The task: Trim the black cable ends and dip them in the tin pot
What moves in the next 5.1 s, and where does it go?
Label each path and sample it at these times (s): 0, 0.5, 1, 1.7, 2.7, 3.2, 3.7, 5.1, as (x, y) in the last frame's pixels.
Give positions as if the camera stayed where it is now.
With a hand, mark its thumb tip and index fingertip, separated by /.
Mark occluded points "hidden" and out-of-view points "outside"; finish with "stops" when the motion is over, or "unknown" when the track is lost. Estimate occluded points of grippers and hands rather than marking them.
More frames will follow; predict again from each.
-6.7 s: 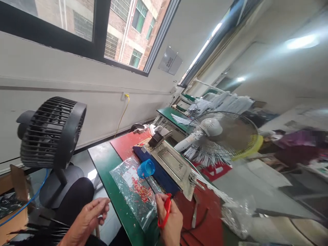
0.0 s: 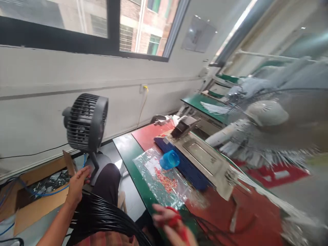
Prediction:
red-handled scissors: hidden (108, 158) (103, 155) (102, 156) (136, 217) hidden hidden (167, 225)
black pedestal fan: (87, 124) (95, 122) (102, 118) (98, 118) (87, 122) stops
bunch of black cables: (105, 215) (105, 215) (105, 215) (105, 215) (108, 214) (118, 199) (118, 197) (133, 201)
left hand: (90, 169)/(90, 167) (83, 156)/(75, 146) (87, 153)/(80, 140) (86, 154)/(79, 141) (110, 210)/(113, 217) (119, 175)/(122, 171) (136, 180)/(137, 188) (162, 197)/(159, 200)

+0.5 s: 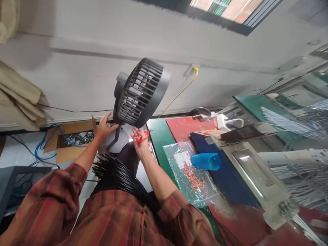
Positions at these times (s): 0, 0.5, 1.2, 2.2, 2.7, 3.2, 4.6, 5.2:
red-handled scissors: (142, 135) (136, 131) (135, 132) (163, 196) hidden hidden (195, 216) (214, 214)
black pedestal fan: (139, 94) (148, 92) (146, 91) (135, 92) stops
bunch of black cables: (118, 176) (118, 176) (118, 176) (125, 178) (137, 171) (138, 170) (150, 178) (152, 177)
left hand: (118, 125)/(112, 114) (122, 124)/(117, 109) (121, 124)/(117, 111) (145, 183)/(144, 188) (159, 156)/(161, 154) (179, 169)/(177, 176) (200, 193)/(194, 194) (210, 199)/(199, 195)
right hand: (138, 132)/(139, 130) (135, 123)/(135, 126) (134, 125)/(132, 126) (154, 186)/(158, 189) unknown

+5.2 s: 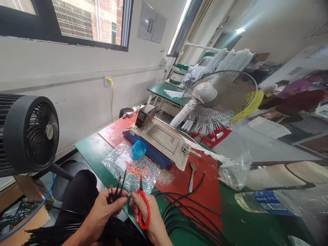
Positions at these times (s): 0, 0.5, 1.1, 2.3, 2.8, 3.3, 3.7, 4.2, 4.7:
red-handled scissors: (142, 204) (136, 207) (137, 209) (138, 210) (139, 210) (139, 212) (138, 213) (138, 213) (136, 215)
left hand: (128, 197)/(128, 196) (125, 200)/(125, 207) (126, 197)/(125, 207) (127, 197)/(128, 206) (127, 199)/(126, 212) (129, 201)/(128, 212) (127, 203)/(127, 213) (126, 203)/(127, 212) (122, 194)/(125, 196)
right hand: (133, 191)/(131, 207) (127, 195)/(128, 212) (126, 197)/(126, 212) (129, 198)/(124, 212) (132, 198)/(126, 213) (133, 197)/(127, 214) (131, 201)/(128, 209) (131, 201)/(126, 214) (127, 204)/(125, 205)

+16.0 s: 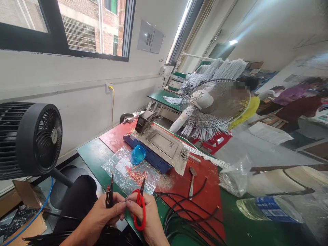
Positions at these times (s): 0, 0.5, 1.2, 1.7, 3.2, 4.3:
red-handled scissors: (140, 205) (136, 217) (138, 212) (138, 200) (136, 206) (134, 205)
bunch of black cables: (110, 204) (107, 198) (115, 193) (113, 198) stops
left hand: (128, 201)/(125, 210) (125, 190)/(125, 195) (132, 189)/(130, 196) (129, 196)/(128, 200) (125, 198)/(126, 208) (126, 195)/(127, 198)
right hand: (125, 201)/(125, 204) (129, 217)/(131, 217) (131, 204)/(142, 218) (130, 192)/(129, 205) (129, 194)/(126, 212) (126, 195)/(124, 208)

